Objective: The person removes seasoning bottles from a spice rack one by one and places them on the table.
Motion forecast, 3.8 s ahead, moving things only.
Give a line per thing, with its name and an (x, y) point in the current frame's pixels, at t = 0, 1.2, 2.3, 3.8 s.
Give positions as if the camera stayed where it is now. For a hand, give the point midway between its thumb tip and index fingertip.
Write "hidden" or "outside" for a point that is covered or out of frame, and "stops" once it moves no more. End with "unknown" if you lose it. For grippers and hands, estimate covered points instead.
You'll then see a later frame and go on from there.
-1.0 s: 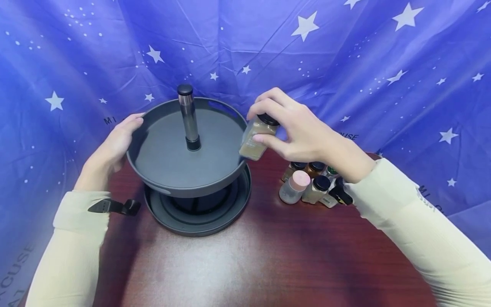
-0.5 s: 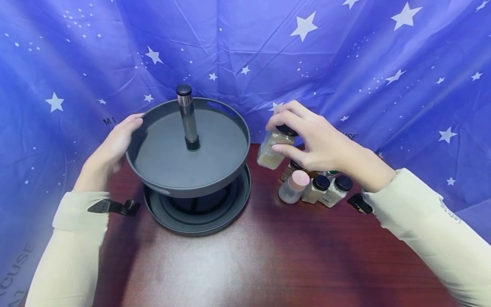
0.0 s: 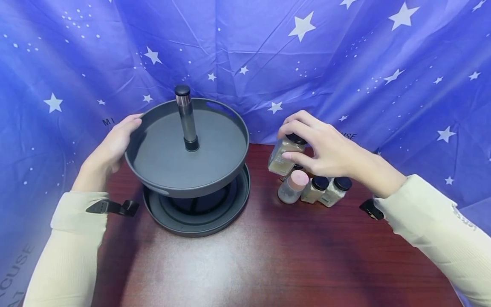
square glass seasoning bottle with black cap: (285, 155) (301, 181) (305, 204) hidden
right hand: (288, 147) (304, 176) (309, 203) unknown

